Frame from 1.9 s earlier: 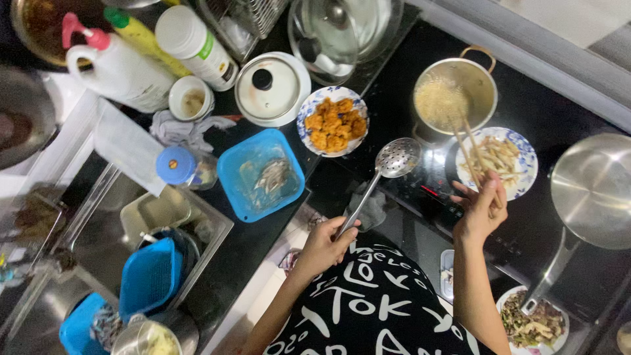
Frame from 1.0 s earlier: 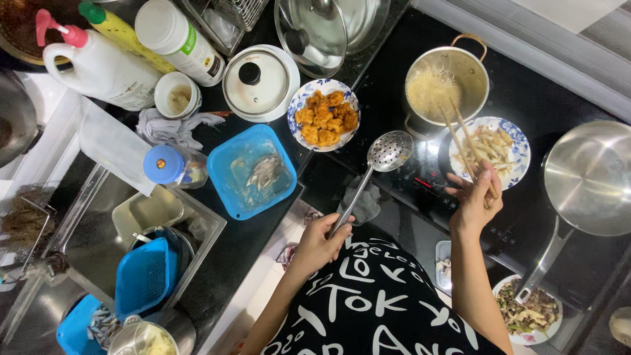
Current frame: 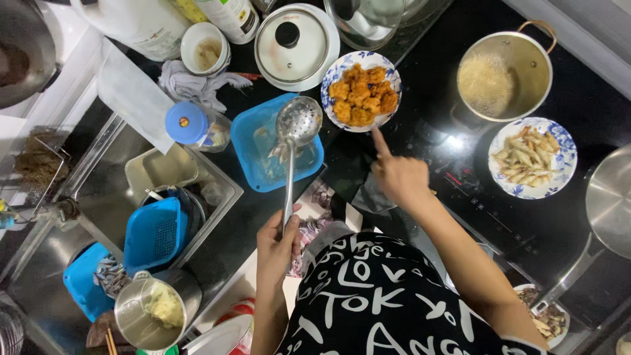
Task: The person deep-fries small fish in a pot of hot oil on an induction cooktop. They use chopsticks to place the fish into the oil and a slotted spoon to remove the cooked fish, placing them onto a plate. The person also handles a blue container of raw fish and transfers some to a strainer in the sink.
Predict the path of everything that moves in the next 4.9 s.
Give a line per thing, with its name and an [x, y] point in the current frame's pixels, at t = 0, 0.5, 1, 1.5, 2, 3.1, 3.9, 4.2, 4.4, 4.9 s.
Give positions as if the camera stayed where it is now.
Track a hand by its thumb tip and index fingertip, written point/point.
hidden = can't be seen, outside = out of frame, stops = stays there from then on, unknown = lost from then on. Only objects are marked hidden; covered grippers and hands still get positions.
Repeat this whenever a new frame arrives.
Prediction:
metal slotted spoon: [293, 150] [287, 155] [284, 155] [284, 153] [294, 147] [396, 164] [392, 159] stops
pair of wooden chopsticks: [449, 165] [392, 195] [383, 186] [375, 183] [434, 172] [533, 99] [520, 106] [544, 95] [513, 89] [499, 112]
left hand: [297, 218]/[301, 207] [292, 223]/[296, 212] [290, 224]/[294, 213] [289, 223]/[293, 211] [296, 214]/[301, 202] [363, 223]/[368, 219] [362, 220]/[367, 213] stops
right hand: [378, 164]/[379, 126] [362, 149]/[366, 118] [348, 146]/[347, 113] [346, 142]/[346, 107] [504, 145]/[471, 144] [553, 103]/[548, 100] [545, 110]/[537, 106] [563, 100]/[556, 97] [529, 96]/[522, 91] [533, 104]/[520, 103]

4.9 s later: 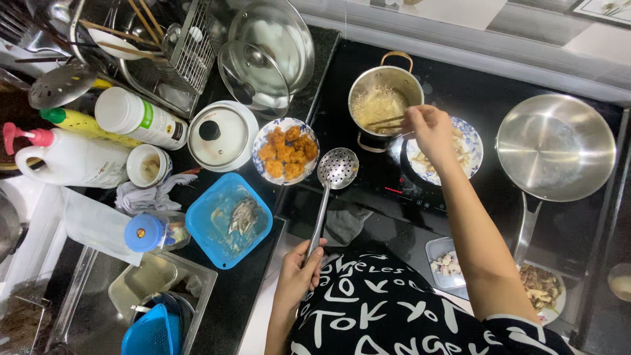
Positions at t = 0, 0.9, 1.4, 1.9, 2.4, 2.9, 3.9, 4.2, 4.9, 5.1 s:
metal slotted spoon: [327, 188] [330, 188] [328, 187] [329, 187] [330, 187] [330, 182] [355, 103] [354, 105] [362, 103] [359, 103]
pair of wooden chopsticks: [392, 122] [390, 108] [417, 106] [412, 107] [397, 120] [418, 108] [402, 101] [407, 108] [408, 114] [404, 114]
left hand: [321, 249]/[326, 242] [323, 249]/[328, 242] [322, 248]/[328, 242] [321, 248]/[327, 241] [323, 248]/[328, 241] [321, 242]/[326, 235] [340, 134]/[343, 107] [342, 135]/[343, 117] [351, 122]/[348, 120] [342, 112]/[338, 119]
right hand: [410, 108]/[404, 110] [412, 102]/[403, 102] [434, 99]/[431, 100] [424, 105]/[417, 105] [415, 111]/[407, 115] [433, 105]/[428, 104] [407, 106]/[409, 102] [417, 103]/[417, 102] [417, 94]/[414, 104] [418, 92]/[415, 102]

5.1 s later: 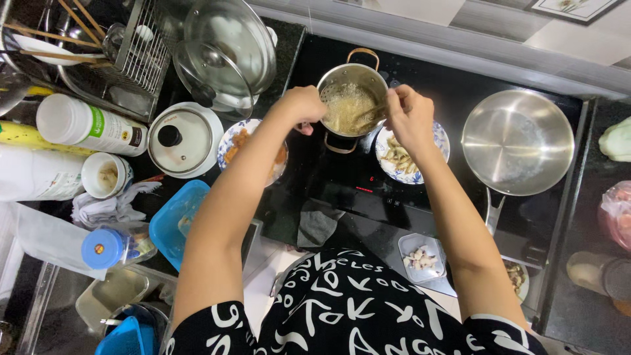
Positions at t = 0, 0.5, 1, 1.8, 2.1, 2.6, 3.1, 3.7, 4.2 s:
metal slotted spoon: [332, 102] [324, 114] [332, 120] [340, 114] [340, 112] [342, 116] [339, 121] [396, 140] [409, 138]
pair of wooden chopsticks: [377, 111] [378, 109] [378, 107] [414, 123] [417, 124] [398, 121] [395, 125] [462, 156] [472, 167]
large scoop of small fried fish: [349, 109] [351, 112] [353, 108] [358, 99] [361, 96] [365, 101] [362, 106] [429, 128] [436, 150]
left hand: [315, 111]/[312, 118] [308, 120]/[306, 122] [315, 128]/[313, 133] [310, 133]/[317, 132] [308, 135]/[315, 134] [313, 137]/[317, 137] [313, 142]/[318, 138] [371, 176]/[375, 157] [363, 188]/[380, 161]
right hand: [389, 90]/[387, 99] [384, 91]/[388, 99] [387, 89]/[385, 100] [453, 128]/[438, 128] [454, 139]/[439, 134] [427, 128]/[414, 122] [423, 127]/[409, 121] [495, 175]/[482, 167] [491, 183]/[482, 176]

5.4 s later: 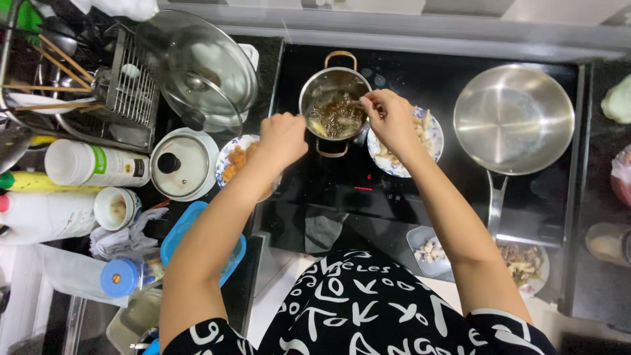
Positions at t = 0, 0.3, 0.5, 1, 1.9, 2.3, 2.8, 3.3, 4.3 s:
metal slotted spoon: [315, 114] [313, 112] [310, 116] [319, 126] [309, 120] [306, 115] [319, 115] [378, 128] [257, 169]
pair of wooden chopsticks: [359, 106] [358, 105] [355, 103] [352, 95] [371, 96] [375, 113] [397, 117] [437, 144] [398, 152]
small scoop of small fried fish: [327, 122] [327, 122] [327, 122] [344, 123] [339, 112] [337, 100] [350, 97] [404, 113] hidden
left hand: [296, 139]/[297, 128] [299, 125]/[292, 129] [290, 122]/[288, 127] [290, 133]/[294, 133] [278, 138]/[285, 138] [278, 135]/[286, 135] [290, 143]/[298, 139] [356, 169]/[359, 149] [247, 241]/[252, 218]
right hand: [361, 99]/[365, 98] [358, 92]/[363, 97] [359, 90]/[364, 98] [354, 83]/[362, 88] [392, 92]/[385, 96] [412, 104]/[401, 110] [440, 114]/[426, 117] [473, 148]/[460, 149] [441, 147]/[425, 155]

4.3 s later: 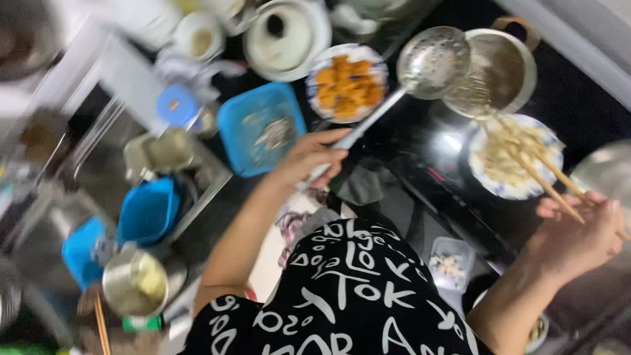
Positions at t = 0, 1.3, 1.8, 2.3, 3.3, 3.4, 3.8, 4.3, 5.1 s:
metal slotted spoon: [402, 92] [257, 159] [263, 164] [234, 158] [232, 155] [232, 158] [251, 173] [245, 173] [282, 162]
pair of wooden chopsticks: [547, 176] [304, 156] [314, 135] [320, 139] [322, 152] [331, 156] [320, 156] [324, 175] [371, 164]
bunch of small raw battered fish: [276, 133] [290, 143] [285, 140] [260, 131] [257, 127] [257, 131] [275, 147] [271, 147] [305, 137]
left hand: [341, 155]/[353, 135] [242, 188]/[243, 194] [243, 190]/[244, 197] [220, 199]/[230, 197] [221, 210]/[227, 191] [221, 216]/[227, 195] [226, 232]/[239, 213] [221, 237]/[233, 216] [229, 227]/[249, 208]
right hand: [608, 204]/[579, 198] [320, 156]/[317, 159] [330, 132]/[331, 130] [335, 123]/[336, 130] [353, 136]/[348, 144] [365, 136]/[358, 147] [349, 150]/[340, 154] [341, 171]/[341, 173] [418, 163]/[405, 166]

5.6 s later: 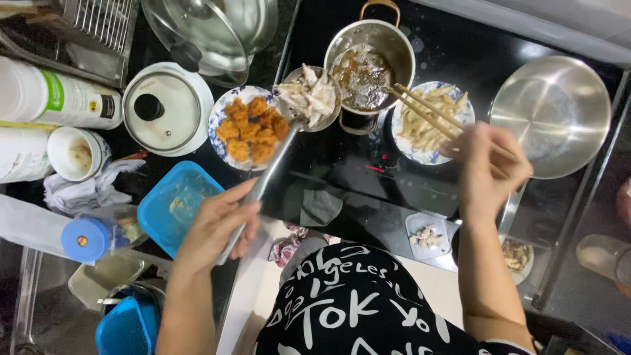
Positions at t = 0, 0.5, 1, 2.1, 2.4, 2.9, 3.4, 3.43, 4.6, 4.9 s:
metal slotted spoon: [295, 128] [318, 113] [335, 116] [344, 107] [350, 109] [348, 110] [350, 113] [351, 113] [343, 101] [348, 101]
pair of wooden chopsticks: [442, 120] [413, 110] [502, 157] [479, 152] [499, 170] [482, 167] [502, 184] [503, 182] [405, 110] [406, 102]
bunch of small raw battered fish: [308, 96] [334, 63] [384, 74] [384, 68] [390, 73] [402, 75] [404, 84] [405, 84] [399, 93] [399, 93]
left hand: [254, 209]/[261, 181] [288, 190]/[290, 161] [300, 182]/[302, 156] [318, 170]/[318, 149] [322, 170]/[322, 150] [317, 173]/[317, 151] [326, 169]/[325, 145] [327, 169]/[326, 145] [322, 167]/[320, 146] [326, 163]/[325, 141]
right hand: [479, 128]/[466, 135] [427, 109]/[428, 110] [546, 159]/[525, 166] [525, 153]/[509, 157] [540, 173]/[526, 175] [502, 172]/[498, 171] [522, 187]/[513, 188] [525, 187]/[515, 188] [412, 112]/[411, 111] [428, 110]/[420, 111]

